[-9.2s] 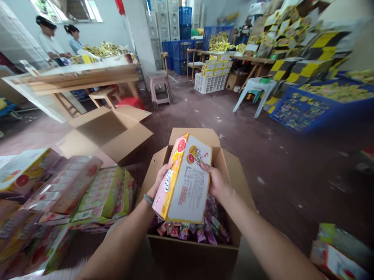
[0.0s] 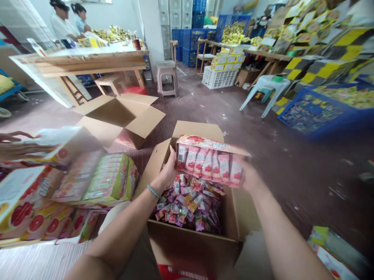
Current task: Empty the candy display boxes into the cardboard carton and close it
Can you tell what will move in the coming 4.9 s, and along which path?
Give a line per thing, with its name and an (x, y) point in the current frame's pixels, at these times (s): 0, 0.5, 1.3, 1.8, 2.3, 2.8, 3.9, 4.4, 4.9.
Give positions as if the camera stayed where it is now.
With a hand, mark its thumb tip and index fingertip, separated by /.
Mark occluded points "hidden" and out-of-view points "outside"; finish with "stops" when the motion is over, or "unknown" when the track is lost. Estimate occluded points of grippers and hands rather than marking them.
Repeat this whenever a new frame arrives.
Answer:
orange and pink candy display box: (210, 161) (207, 156) (204, 154) (245, 164) (206, 172) (202, 179) (192, 184) (223, 172) outside
left hand: (169, 143)/(182, 143) (166, 144)/(177, 141) (158, 142)/(176, 145) (159, 139)/(173, 147) (183, 164)/(183, 162) (176, 154)/(183, 152) (183, 153)/(183, 155) unknown
right hand: (229, 160)/(227, 151) (232, 153)/(226, 148) (227, 155)/(230, 144) (298, 162)/(265, 163) (247, 188)/(226, 176) (218, 201)/(210, 192) (203, 206)/(200, 198) (229, 197)/(229, 188) unknown

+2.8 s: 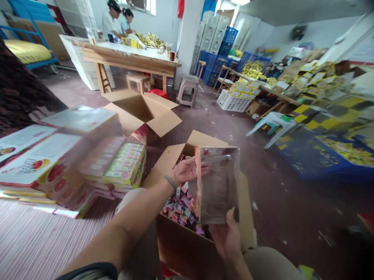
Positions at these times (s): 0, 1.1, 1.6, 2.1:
orange and pink candy display box: (217, 185) (210, 187) (238, 183) outside
left hand: (199, 158)/(205, 158) (208, 158)/(205, 160) unknown
right hand: (230, 206)/(220, 198) (218, 207)/(212, 201) (242, 204)/(240, 198) unknown

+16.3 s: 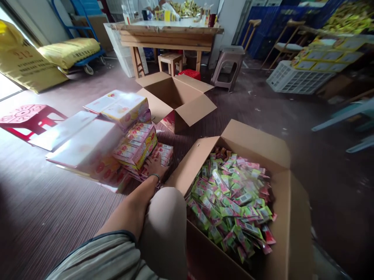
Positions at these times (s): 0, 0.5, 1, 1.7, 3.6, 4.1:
orange and pink candy display box: (160, 158) (172, 153) (190, 146) (247, 209) (250, 193) (246, 174)

